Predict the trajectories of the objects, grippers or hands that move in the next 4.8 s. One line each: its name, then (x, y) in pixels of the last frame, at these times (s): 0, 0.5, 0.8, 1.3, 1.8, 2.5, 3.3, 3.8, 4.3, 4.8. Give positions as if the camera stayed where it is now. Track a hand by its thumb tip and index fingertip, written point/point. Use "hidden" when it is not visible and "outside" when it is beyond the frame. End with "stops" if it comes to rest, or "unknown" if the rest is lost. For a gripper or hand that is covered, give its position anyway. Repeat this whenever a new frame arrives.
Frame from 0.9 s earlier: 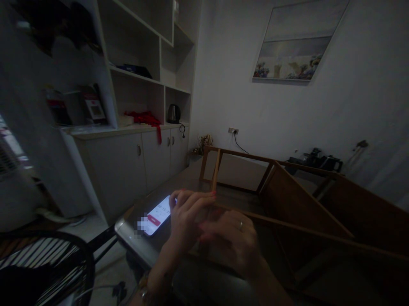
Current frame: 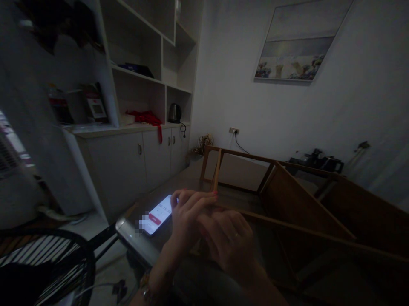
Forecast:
right hand: (203, 226)/(199, 218) (204, 230)/(199, 229) (201, 232)/(199, 233) (210, 235)/(206, 231) (205, 233)/(201, 229) (211, 229)/(205, 228) (209, 232)/(200, 234) (199, 237)/(197, 236) (213, 232)/(211, 230) (203, 233)/(201, 232)

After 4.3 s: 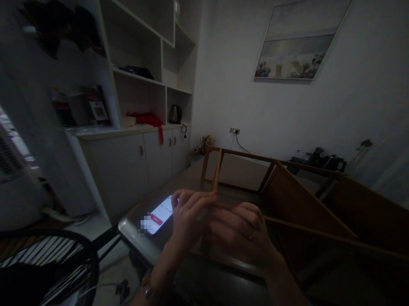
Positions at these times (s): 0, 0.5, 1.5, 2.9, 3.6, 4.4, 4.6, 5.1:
small metal hex key: hidden hidden (213, 232) (210, 214) (211, 217) hidden hidden hidden
right hand: (213, 231)/(211, 229) (203, 232)/(201, 231) (210, 228)/(203, 216) (210, 227)/(211, 225) (209, 226)/(200, 233) (208, 241)/(206, 233) (209, 235)/(207, 235) (203, 230)/(205, 233)

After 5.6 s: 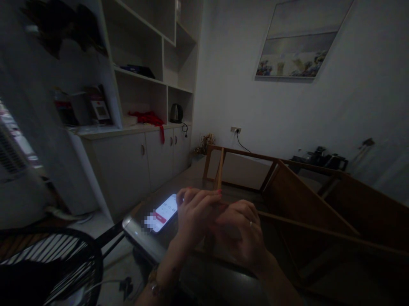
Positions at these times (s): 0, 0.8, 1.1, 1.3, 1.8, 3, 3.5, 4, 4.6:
small metal hex key: hidden hidden hidden hidden (218, 215) hidden hidden (207, 233) (218, 213)
right hand: (217, 223)/(219, 224) (214, 229)/(200, 221) (216, 230)/(200, 225) (215, 234)/(202, 228) (219, 232)/(216, 229) (213, 237)/(206, 227) (203, 234)/(212, 234) (206, 233)/(208, 226) (215, 235)/(208, 226)

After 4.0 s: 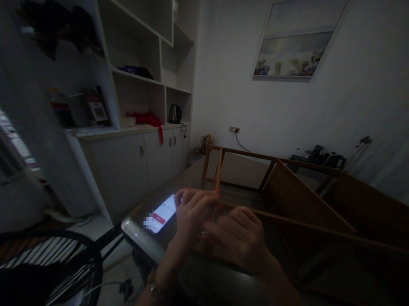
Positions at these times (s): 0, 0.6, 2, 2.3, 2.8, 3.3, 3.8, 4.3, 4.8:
small metal hex key: (205, 233) (216, 212) (213, 212) (213, 213) (212, 214) (213, 215) (214, 217) (214, 218) hidden
right hand: (204, 232)/(206, 226) (213, 234)/(206, 226) (217, 232)/(203, 224) (205, 234)/(210, 231) (204, 234)/(199, 228) (213, 227)/(204, 220) (215, 232)/(204, 225) (216, 226)/(214, 228) (217, 229)/(206, 223)

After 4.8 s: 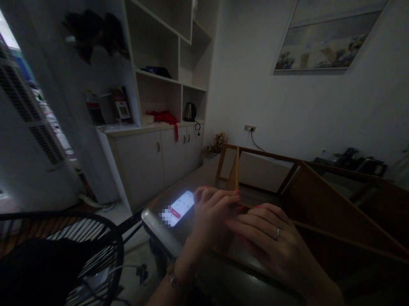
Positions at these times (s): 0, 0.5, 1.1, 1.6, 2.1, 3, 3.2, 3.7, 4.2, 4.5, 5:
right hand: (240, 232)/(228, 225) (242, 234)/(227, 226) (223, 227)/(230, 229) (231, 230)/(226, 226) (236, 227)/(227, 216) (233, 225)/(237, 232) (234, 225)/(238, 230) (230, 231)/(232, 227) (230, 228)/(232, 229) (231, 224)/(235, 223) (234, 225)/(241, 229)

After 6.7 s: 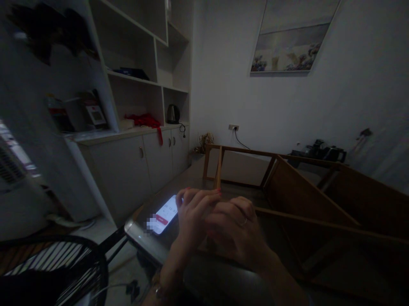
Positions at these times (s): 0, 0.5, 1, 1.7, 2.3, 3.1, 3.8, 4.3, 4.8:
right hand: (211, 226)/(210, 221) (213, 224)/(213, 221) (207, 231)/(207, 232) (214, 229)/(211, 230) (218, 221)/(217, 222) (209, 230)/(196, 225) (212, 231)/(209, 227) (216, 226)/(212, 222) (214, 232)/(202, 224)

